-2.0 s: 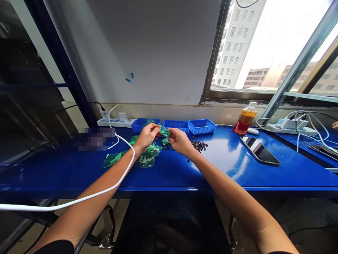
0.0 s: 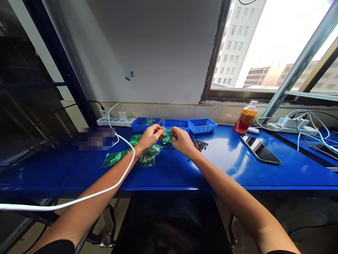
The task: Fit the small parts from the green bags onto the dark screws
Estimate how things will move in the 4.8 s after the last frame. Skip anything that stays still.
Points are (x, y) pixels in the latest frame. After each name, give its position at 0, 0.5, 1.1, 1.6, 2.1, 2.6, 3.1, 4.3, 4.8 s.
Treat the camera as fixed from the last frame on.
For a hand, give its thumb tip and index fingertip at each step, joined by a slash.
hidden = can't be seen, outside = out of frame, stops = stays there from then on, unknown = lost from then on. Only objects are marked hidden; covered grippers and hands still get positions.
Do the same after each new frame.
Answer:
left hand: (167, 129)/(163, 133) (168, 130)/(165, 134) (172, 136)/(168, 138) (173, 135)/(168, 138) (169, 130)/(167, 137) stops

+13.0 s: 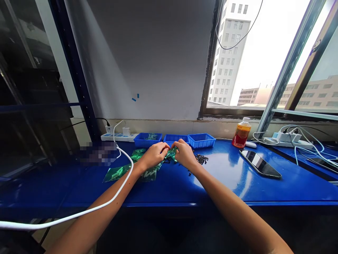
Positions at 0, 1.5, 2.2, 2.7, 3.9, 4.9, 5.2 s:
small green plastic bag: (171, 153) (170, 153) (168, 150) (165, 147) (164, 141) (153, 139) (153, 137)
left hand: (168, 148)/(170, 152) (168, 146)/(169, 144) (163, 144)/(166, 138) (159, 140)/(161, 135) (160, 142)/(162, 140) (153, 143)/(155, 137) (154, 144)/(156, 139)
right hand: (177, 151)/(170, 150) (176, 153)/(169, 149) (176, 150)/(169, 146) (172, 150)/(168, 144) (174, 148)/(172, 146) (169, 151)/(168, 150) (168, 152)/(168, 152)

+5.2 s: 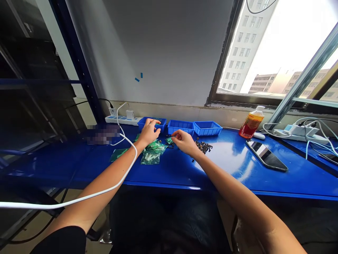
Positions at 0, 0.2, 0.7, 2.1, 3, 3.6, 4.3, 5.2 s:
left hand: (158, 130)/(160, 125) (159, 130)/(161, 126) (160, 131)/(162, 127) (161, 131)/(163, 129) (161, 131)/(164, 129) (164, 138)/(168, 138) (160, 142)/(164, 143) (169, 141)/(171, 144)
right hand: (172, 139)/(172, 138) (172, 140)/(171, 139) (171, 141)/(170, 141) (170, 143)/(169, 144) (170, 145)/(168, 145) (170, 144)/(169, 144) (169, 145)/(168, 144) (171, 142)/(170, 143)

